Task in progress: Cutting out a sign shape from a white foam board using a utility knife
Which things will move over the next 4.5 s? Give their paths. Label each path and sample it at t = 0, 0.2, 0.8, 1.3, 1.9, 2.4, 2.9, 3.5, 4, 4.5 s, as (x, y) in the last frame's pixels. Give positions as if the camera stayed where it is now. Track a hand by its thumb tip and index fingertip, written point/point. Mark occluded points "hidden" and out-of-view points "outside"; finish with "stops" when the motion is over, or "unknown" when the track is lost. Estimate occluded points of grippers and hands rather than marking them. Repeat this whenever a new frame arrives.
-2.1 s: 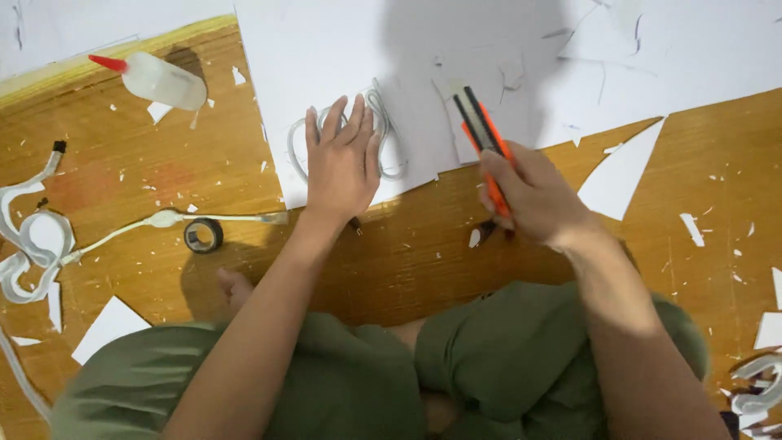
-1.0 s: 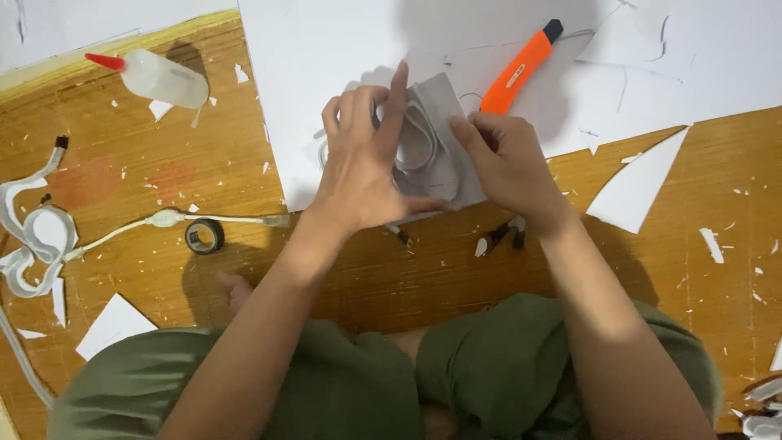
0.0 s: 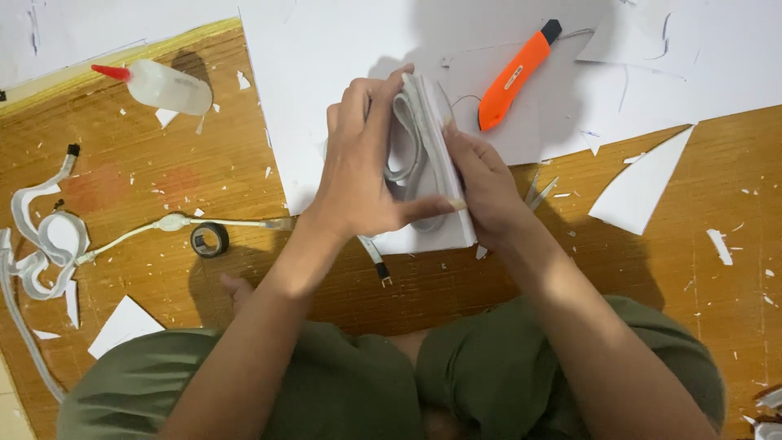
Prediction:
white foam board piece with looped LED strip: (401, 165) (401, 165) (385, 167) (422, 167) (407, 153) (392, 123) (391, 130) (398, 144) (403, 152) (412, 173)
narrow white foam offcut strip: (455, 156) (455, 157) (454, 154) (469, 155) (473, 141) (427, 100) (428, 109) (446, 124) (457, 129) (471, 151)
left hand: (465, 214)/(410, 68) (468, 211)/(412, 71) (463, 185)/(402, 79) (469, 262)/(407, 77) (449, 231)/(388, 68) (440, 197)/(375, 49) (440, 207)/(378, 54) (426, 227)/(394, 62) (438, 232)/(410, 74) (437, 249)/(419, 85)
right hand: (456, 133)/(427, 145) (458, 128)/(429, 136) (441, 131)/(449, 155) (471, 113)/(438, 136) (476, 122)/(452, 142) (458, 137)/(453, 158) (446, 144)/(438, 163) (451, 143)/(429, 138) (454, 130)/(440, 129) (461, 124)/(438, 107)

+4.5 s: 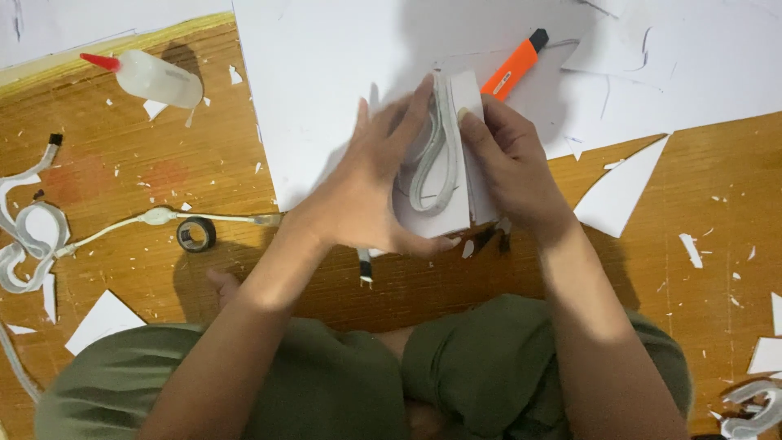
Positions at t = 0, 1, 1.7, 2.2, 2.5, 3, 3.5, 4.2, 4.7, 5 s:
orange utility knife: (510, 73) (510, 73) (510, 73) (517, 65) (532, 30) (500, 13) (495, 7) outside (471, 2) outside
white foam board piece with looped LED strip: (415, 169) (400, 193) (344, 144) (353, 154) (348, 153) (332, 57) (380, 41) (382, 93) (357, 57) (304, 30)
narrow white foam offcut strip: (477, 149) (483, 172) (474, 152) (459, 173) stops
left hand: (436, 247)/(429, 81) (412, 263)/(432, 112) (409, 181)/(336, 59) (347, 166)/(312, 119) (328, 142)/(326, 126) (264, 65)/(277, 63) (358, 112)/(373, 90) (287, 69)/(329, 26) (278, 57)/(308, 47) (168, 24)/outside
right hand: (467, 122)/(444, 105) (477, 123)/(460, 126) (498, 98)/(530, 91) (512, 85)/(535, 81) (533, 63)/(534, 61) (525, 16)/(505, 36) (469, 54)/(483, 50) (449, 58)/(477, 55) (441, 46)/(469, 45) (483, 23)/(477, 27)

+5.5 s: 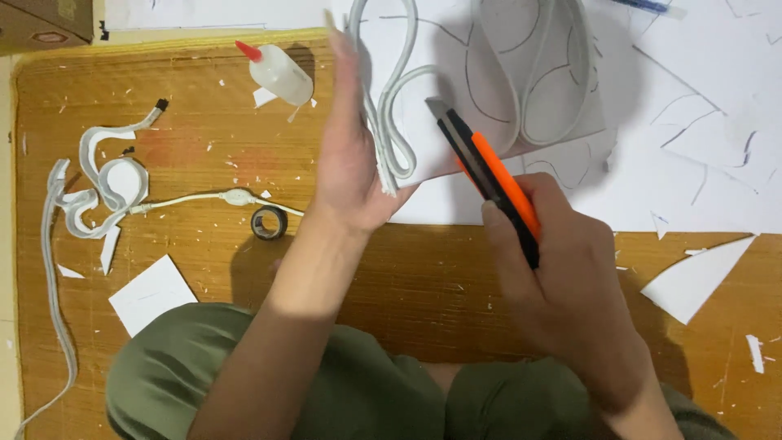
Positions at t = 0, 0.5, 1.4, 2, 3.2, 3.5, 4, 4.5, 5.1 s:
orange utility knife: (487, 176) (593, 153) (547, 151) (520, 171) (491, 159) (534, 133) (514, 142) (538, 144) (549, 136)
white foam board piece with looped LED strip: (479, 79) (473, 115) (471, 215) (435, 159) (427, 169) (427, 169) (427, 169) (430, 171) (451, 158)
left hand: (344, 57)/(402, 23) (395, 77)/(432, 89) (482, 210)/(480, 167) (455, 222)/(455, 145) (478, 258)/(446, 176) (482, 251)/(443, 175) (480, 234)/(446, 175) (461, 221)/(424, 155) (392, 154)/(389, 154)
right hand: (491, 218)/(493, 200) (582, 188)/(585, 162) (521, 164)/(529, 165) (512, 174)/(512, 198) (492, 177)/(498, 169) (536, 146)/(521, 148) (510, 165)/(514, 166) (531, 160)/(532, 163) (560, 152)/(541, 150)

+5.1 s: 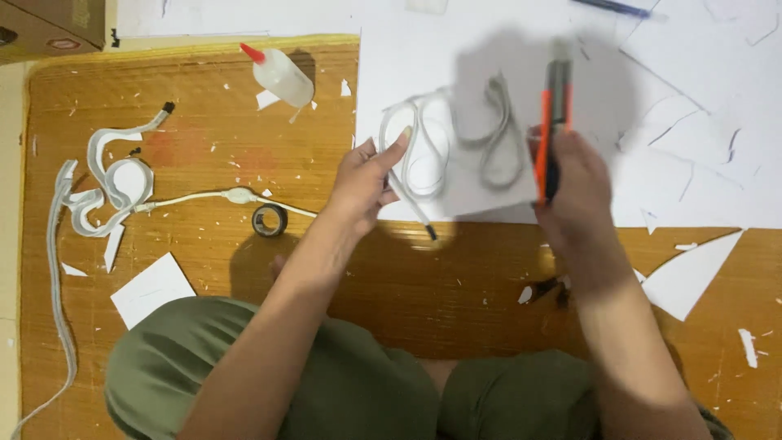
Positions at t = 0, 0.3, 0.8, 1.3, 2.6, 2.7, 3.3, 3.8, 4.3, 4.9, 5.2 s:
orange utility knife: (555, 122) (654, 121) outside hidden (644, 310) (646, 298) (645, 277) (757, 232) (666, 203) (658, 205) (651, 205)
white foam board piece with looped LED strip: (458, 149) (489, 110) (650, 78) (612, 49) (570, 1) (570, 13) (583, 38) (556, 37) (536, 39) (515, 27) outside
left hand: (404, 139)/(398, 145) (402, 138)/(414, 130) (396, 134)/(505, 105) (474, 199)/(514, 112) (525, 155)/(525, 78) (530, 160)/(527, 82) (545, 168)/(527, 82) (512, 150)/(499, 79) (489, 142)/(484, 70) (453, 111)/(468, 55) (384, 79)/(412, 54)
right hand: (565, 137)/(546, 138) (624, 127)/(607, 143) outside unknown

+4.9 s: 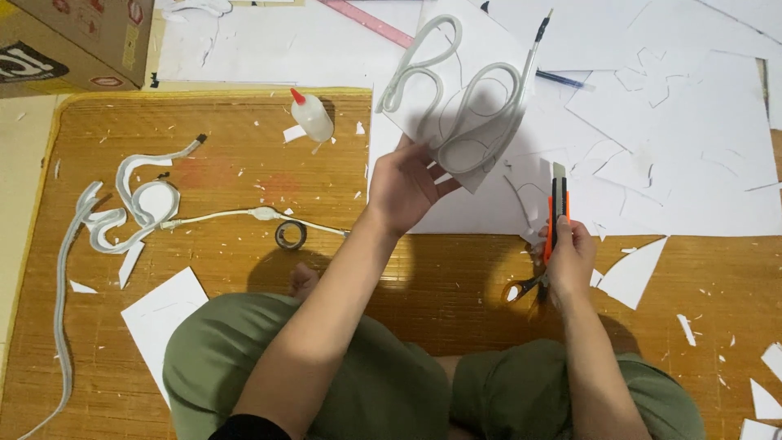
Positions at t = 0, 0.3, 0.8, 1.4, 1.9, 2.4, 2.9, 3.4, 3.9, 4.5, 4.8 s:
orange utility knife: (557, 213) (553, 214) (546, 214) (538, 214) (529, 201) (493, 176) (532, 194) (584, 178) (543, 185) (502, 203) (487, 200)
white foam board piece with looped LED strip: (457, 95) (409, 73) (402, 82) (435, 98) (444, 98) (478, 101) (444, 102) (456, 154) (427, 213) (432, 222) (425, 223)
left hand: (423, 139)/(430, 108) (377, 118)/(395, 104) (389, 120)/(399, 112) (430, 138)/(419, 113) (437, 144)/(430, 119) (454, 163)/(454, 135) (430, 153)/(428, 118) (424, 186)/(421, 158) (408, 205)/(417, 173) (437, 248)/(437, 181) (434, 239)/(411, 185)
right hand: (566, 218)/(552, 225) (562, 222)/(548, 229) (556, 222)/(540, 228) (546, 223)/(537, 224) (527, 219)/(541, 194) (501, 190)/(500, 174) (539, 205)/(542, 193) (587, 196)/(574, 195) (545, 194)/(539, 193) (503, 209)/(513, 210) (488, 205)/(493, 205)

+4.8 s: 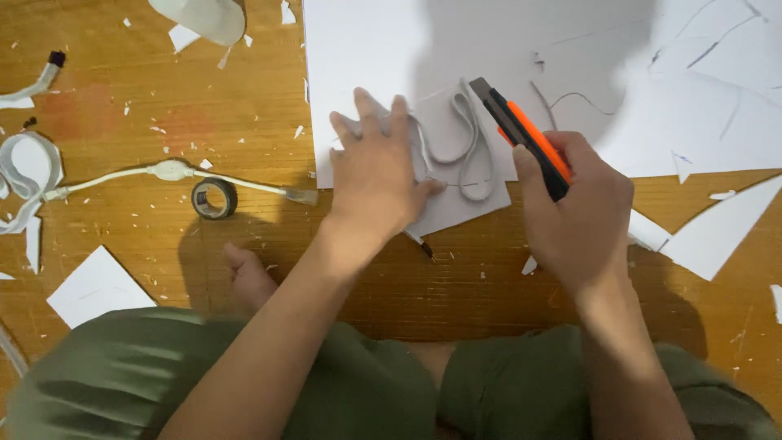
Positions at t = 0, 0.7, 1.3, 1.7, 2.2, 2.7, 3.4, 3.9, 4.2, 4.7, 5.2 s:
orange utility knife: (525, 141) (484, 141) (477, 139) (470, 142) (474, 141) (482, 154) (489, 179) (495, 162) (513, 143) (513, 143) (506, 149)
white foam board piece with looped LED strip: (422, 165) (424, 162) (426, 163) (426, 163) (426, 163) (426, 163) (426, 163) (448, 161) (463, 148) (467, 158) (465, 160)
left hand: (437, 186)/(397, 97) (451, 177)/(418, 113) (462, 232)/(441, 110) (449, 229)/(442, 115) (459, 235)/(438, 112) (461, 234)/(438, 114) (463, 235)/(443, 114) (493, 213)/(437, 99) (493, 213)/(454, 108) (495, 218)/(455, 109) (501, 224)/(450, 109)
right hand: (526, 154)/(536, 146) (486, 166)/(498, 139) (477, 180)/(499, 148) (473, 204)/(497, 148) (495, 193)/(508, 146) (507, 205)/(516, 166) (493, 232)/(515, 211) (507, 217)/(527, 191) (529, 184)/(545, 156) (552, 194)/(554, 162) (525, 204)/(541, 181)

